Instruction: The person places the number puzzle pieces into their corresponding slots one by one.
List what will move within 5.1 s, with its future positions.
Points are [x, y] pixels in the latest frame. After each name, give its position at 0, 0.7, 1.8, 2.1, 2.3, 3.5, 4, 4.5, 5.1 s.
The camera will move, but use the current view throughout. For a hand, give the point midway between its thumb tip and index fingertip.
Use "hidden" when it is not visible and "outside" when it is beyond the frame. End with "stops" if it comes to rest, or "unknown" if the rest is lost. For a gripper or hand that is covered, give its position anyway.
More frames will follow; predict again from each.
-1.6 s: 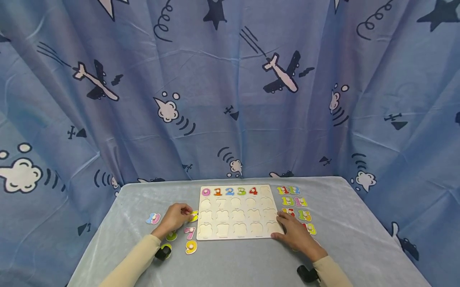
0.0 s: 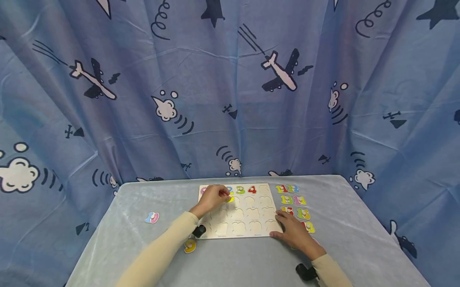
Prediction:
yellow number 5 puzzle piece: [230, 198] [255, 189] [264, 189] stops
left hand: [238, 197] [263, 188] [270, 188] [266, 186] [260, 186] [214, 198] [195, 207] [183, 218] [178, 232]

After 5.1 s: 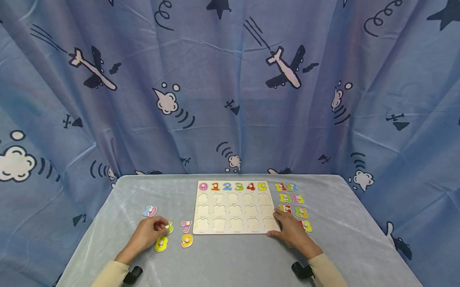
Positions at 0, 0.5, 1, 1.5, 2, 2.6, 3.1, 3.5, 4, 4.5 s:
green number 6 puzzle piece: [168, 228] [172, 223] [191, 206] [202, 200] stops
left hand: [177, 227] [179, 221] [199, 204] [210, 198] [211, 197] [209, 197] [198, 207] [195, 217] [195, 223] [196, 224]

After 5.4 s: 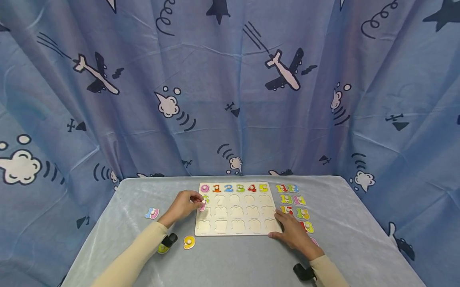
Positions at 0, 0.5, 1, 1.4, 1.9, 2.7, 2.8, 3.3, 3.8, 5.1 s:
pink number 7 puzzle piece: [202, 205] [215, 199] [219, 199] stops
yellow number 8 puzzle piece: [163, 248] [163, 248] [163, 248] [163, 248] [163, 248] [163, 248] [163, 248] [163, 248] [164, 247] [173, 232]
left hand: [212, 203] [224, 197] [228, 198] [229, 198] [220, 196] [190, 210] [188, 214] [181, 232] [180, 240] [181, 230]

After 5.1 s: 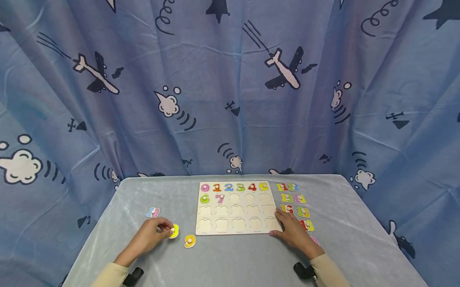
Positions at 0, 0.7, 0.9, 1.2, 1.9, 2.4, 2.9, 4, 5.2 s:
yellow number 8 puzzle piece: [173, 231] [212, 204] [218, 200] [227, 198] [235, 198] stops
orange number 9 puzzle piece: [190, 241] [190, 241] [190, 241] [190, 241] [190, 241] [190, 241] [190, 241] [190, 241] [195, 233]
left hand: [182, 229] [220, 203] [226, 199] [234, 197] [242, 197] [243, 198] [240, 196] [199, 227] [203, 232]

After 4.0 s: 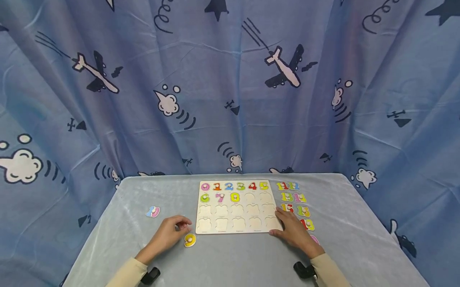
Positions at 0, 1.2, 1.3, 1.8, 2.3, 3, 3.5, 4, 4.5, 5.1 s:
orange number 9 puzzle piece: [190, 240] [195, 232] [198, 229] [220, 210] [238, 199] [249, 198] stops
left hand: [199, 226] [203, 231] [206, 228] [228, 211] [247, 199] [257, 198] [258, 198] [251, 194] [227, 195] [193, 203]

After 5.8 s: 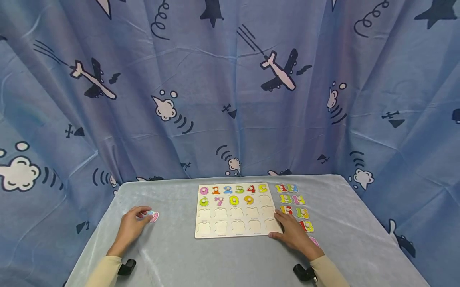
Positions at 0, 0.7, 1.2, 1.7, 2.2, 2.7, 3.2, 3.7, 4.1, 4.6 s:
blue and pink number 10 puzzle piece: [152, 217] [153, 216] [153, 216] [155, 215] [163, 211] [194, 200] [229, 196] [256, 196] [265, 200] [264, 199]
left hand: [160, 212] [158, 219] [160, 217] [163, 216] [171, 211] [202, 201] [237, 197] [263, 196] [271, 198] [271, 199]

